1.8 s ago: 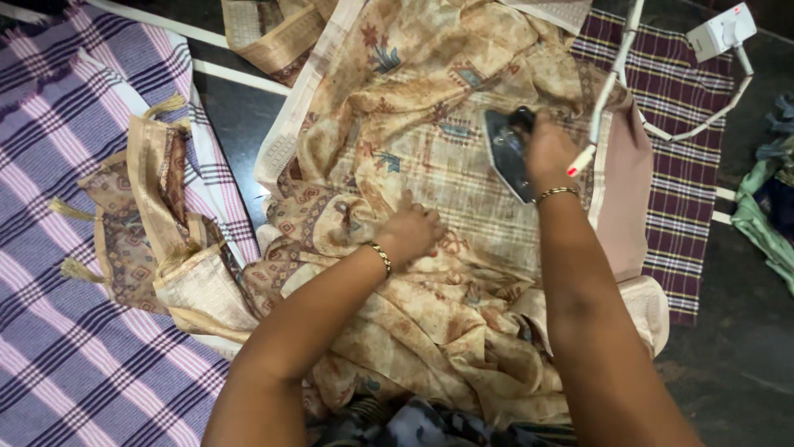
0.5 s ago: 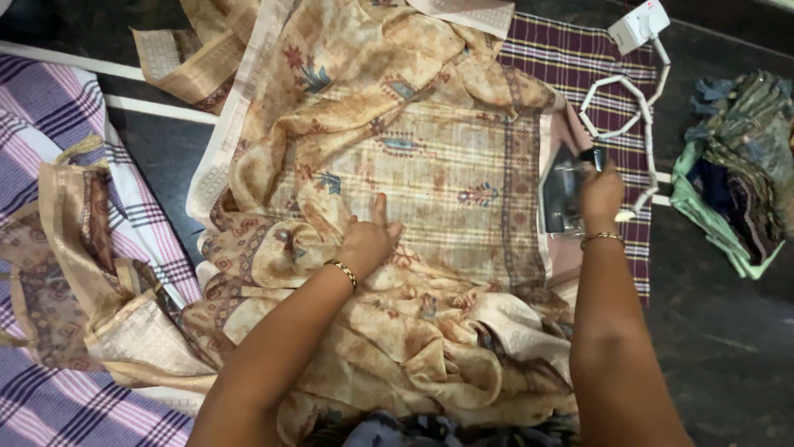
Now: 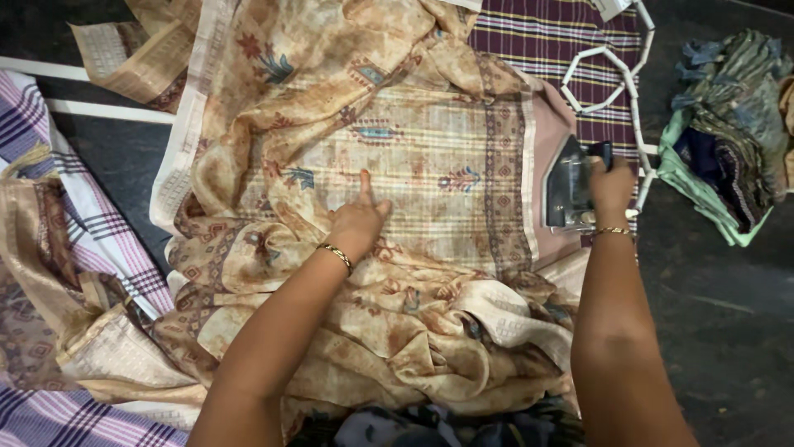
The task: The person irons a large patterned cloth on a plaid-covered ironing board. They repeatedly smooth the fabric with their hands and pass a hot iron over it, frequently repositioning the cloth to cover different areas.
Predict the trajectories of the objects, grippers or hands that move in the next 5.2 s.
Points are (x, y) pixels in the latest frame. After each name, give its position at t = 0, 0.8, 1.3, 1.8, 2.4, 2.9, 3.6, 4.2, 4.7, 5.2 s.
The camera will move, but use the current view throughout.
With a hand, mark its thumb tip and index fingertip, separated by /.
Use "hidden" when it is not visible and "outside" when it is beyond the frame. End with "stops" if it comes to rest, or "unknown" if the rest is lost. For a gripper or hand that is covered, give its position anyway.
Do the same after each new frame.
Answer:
black clothes iron: (574, 184) (423, 188) (331, 204) (313, 170) (341, 203) (323, 200) (309, 145) (307, 204) (221, 168) (247, 185)
large beige patterned saree: (372, 217) (355, 232) (355, 239) (348, 238) (337, 238) (323, 238) (312, 230) (325, 238) (310, 229) (314, 227)
left hand: (372, 215)/(386, 206) (319, 260)/(328, 237) (299, 281)/(299, 280) (265, 248)/(256, 246) (190, 200)/(184, 189) (104, 208)/(78, 191) (270, 230)/(278, 210) (267, 278)/(273, 269) (229, 253)/(228, 245) (210, 224)/(212, 221)
right hand: (595, 158)/(609, 157) (421, 177)/(425, 154) (329, 194)/(323, 170) (301, 153)/(302, 127) (337, 205)/(329, 178) (320, 193)/(318, 168) (295, 124)/(296, 95) (302, 197)/(300, 171) (204, 151)/(202, 122) (230, 170)/(230, 144)

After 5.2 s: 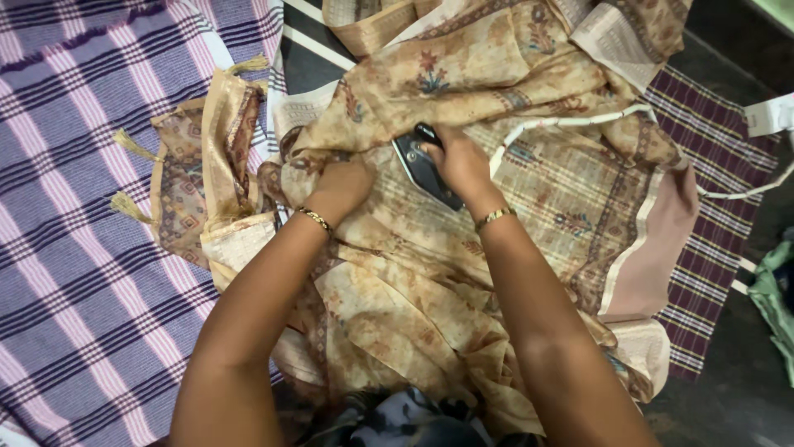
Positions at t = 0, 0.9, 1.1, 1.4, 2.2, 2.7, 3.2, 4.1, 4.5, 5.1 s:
black clothes iron: (428, 165) (444, 182) (432, 173) (404, 153) (449, 168) (527, 221) (580, 240) (667, 286) stops
large beige patterned saree: (447, 223) (451, 220) (447, 217) (440, 213) (444, 224) (446, 223) (464, 222) (464, 230) (481, 245) (474, 240)
left hand: (365, 182)/(364, 180) (333, 109)/(327, 96) (326, 113)/(317, 86) (322, 116)/(315, 83) (352, 122)/(343, 97) (481, 247)/(486, 221) (500, 258)/(520, 236) (513, 272)/(511, 262) (566, 321)/(566, 314) (465, 251)/(461, 232)
right hand: (424, 147)/(433, 126) (448, 164)/(459, 145) (434, 151)/(443, 133) (401, 133)/(407, 111) (463, 151)/(475, 137) (557, 215)/(571, 203) (625, 238)/(640, 231) (670, 265)/(662, 254) (588, 300)/(582, 300) (586, 273)/(583, 269)

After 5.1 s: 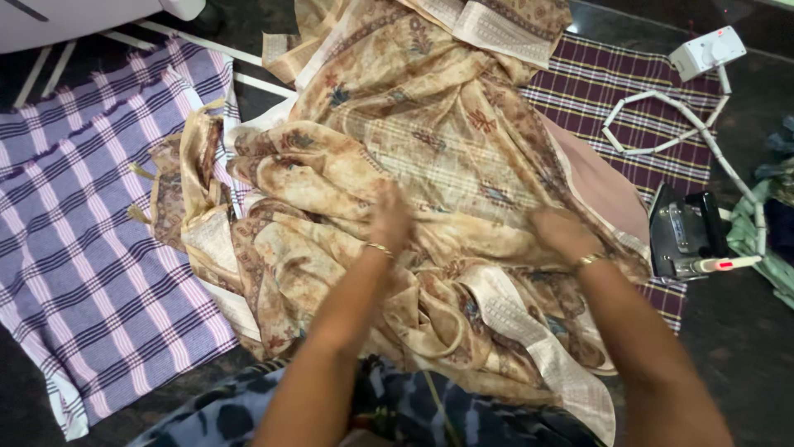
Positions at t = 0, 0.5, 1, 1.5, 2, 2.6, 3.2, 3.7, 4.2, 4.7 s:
black clothes iron: (685, 232) (685, 232) (685, 232) (685, 232) (685, 232) (685, 232) (685, 232) (685, 232) (653, 225) (658, 232)
large beige patterned saree: (416, 211) (411, 199) (415, 188) (426, 198) (431, 213) (430, 212) (430, 219) (439, 235) (439, 220) (448, 221)
left hand: (404, 220)/(400, 205) (364, 284)/(361, 283) (393, 226)/(385, 193) (416, 257)/(424, 237) (465, 281)/(479, 253) (423, 200)/(420, 179) (355, 228)/(342, 214) (415, 262)/(418, 254) (507, 268)/(514, 234) (521, 274)/(539, 238)
right hand: (535, 224)/(538, 223) (453, 147)/(444, 137) (547, 110)/(552, 97) (502, 166)/(499, 145) (551, 194)/(535, 169) (493, 194)/(482, 172) (502, 208)/(501, 182) (540, 231)/(532, 224) (671, 216)/(696, 197) (679, 216)/(705, 212)

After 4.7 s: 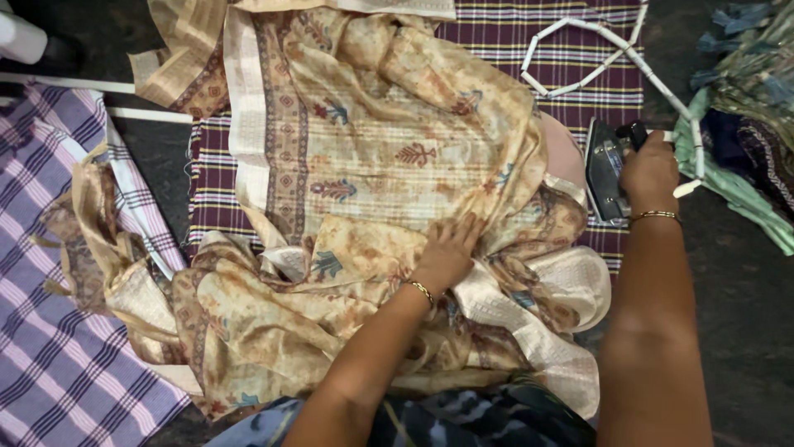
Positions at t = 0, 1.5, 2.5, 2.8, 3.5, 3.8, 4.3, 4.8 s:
black clothes iron: (613, 169) (405, 177) (458, 195) (449, 195) (388, 160) (394, 194) (348, 184) (266, 173)
large beige patterned saree: (378, 223) (375, 232) (382, 240) (378, 237) (370, 232) (353, 244) (336, 243) (319, 233)
left hand: (468, 260)/(478, 218) (434, 312)/(424, 258) (423, 278)/(423, 275) (420, 281)/(411, 284) (386, 271)/(381, 243) (289, 265)/(294, 241) (259, 261)/(270, 249) (247, 264)/(249, 257)
right hand: (625, 154)/(651, 143) (403, 177)/(396, 158) (455, 213)/(438, 195) (445, 209)/(431, 190) (373, 153)/(365, 131) (377, 199)/(371, 181) (319, 183)/(316, 162) (229, 167)/(229, 151)

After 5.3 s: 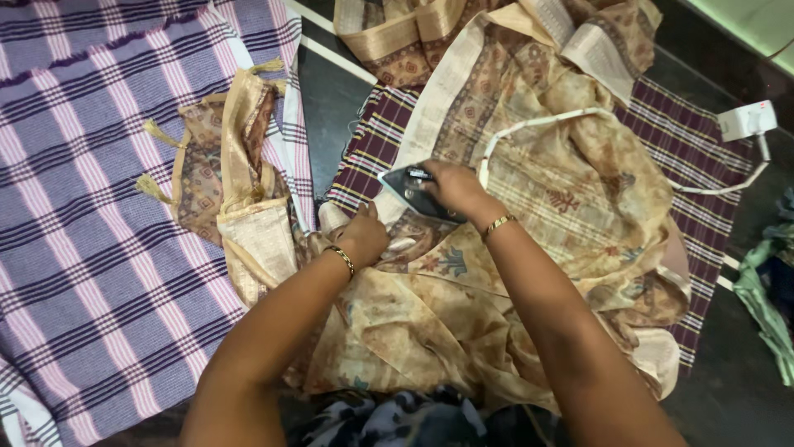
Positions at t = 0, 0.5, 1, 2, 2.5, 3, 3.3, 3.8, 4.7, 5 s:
black clothes iron: (419, 192) (474, 209) (564, 229) (522, 222) (432, 170) (409, 172) (394, 205) (418, 200) (565, 208) (568, 239)
left hand: (375, 246)/(372, 235) (387, 247)/(393, 233) (447, 270)/(468, 232) (411, 281)/(427, 229) (414, 259)/(426, 228) (400, 281)/(396, 267) (399, 299)/(397, 289) (407, 284)/(397, 272) (415, 237)/(427, 198) (418, 241)/(404, 221)
right hand: (425, 187)/(422, 169) (481, 212)/(485, 193) (575, 224)/(588, 202) (529, 218)/(535, 201) (433, 159)/(441, 140) (411, 161)/(422, 147) (396, 201)/(403, 187) (432, 191)/(433, 182) (584, 194)/(598, 191) (586, 225)/(596, 217)

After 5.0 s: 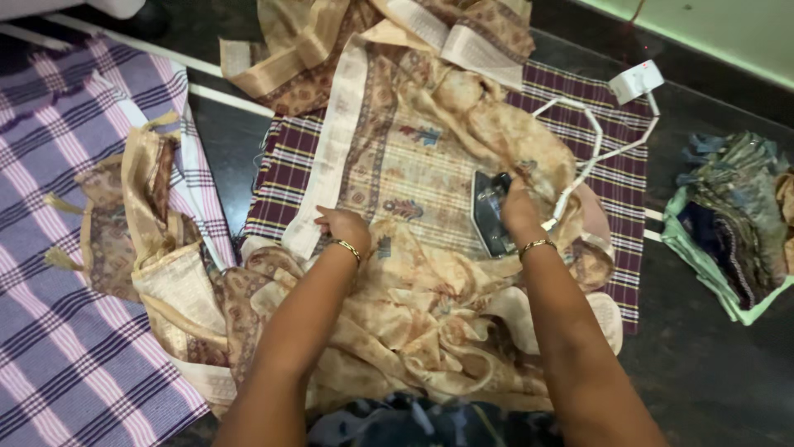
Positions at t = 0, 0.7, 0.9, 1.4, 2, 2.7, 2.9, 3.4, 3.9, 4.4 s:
black clothes iron: (491, 211) (518, 245) (529, 236) (630, 237) (626, 253) (641, 258) stops
large beige patterned saree: (409, 242) (441, 259) (435, 260) (446, 249) (429, 245) (442, 258) (443, 257) (436, 248) (426, 239) (406, 233)
left hand: (351, 246)/(336, 230) (462, 312)/(454, 311) (461, 311)/(453, 308) (527, 298)/(540, 274) (476, 272)/(474, 265) (452, 356)/(446, 353) (460, 349)/(455, 346) (405, 225)/(416, 201) (401, 207)/(403, 196) (295, 218)/(273, 207)
right hand: (506, 195)/(514, 186) (526, 229)/(522, 223) (536, 222)/(529, 213) (641, 224)/(652, 214) (629, 238)/(649, 229) (504, 263)/(487, 253) (503, 273)/(488, 260) (485, 370)/(471, 371) (493, 193)/(490, 174) (551, 187)/(575, 195)

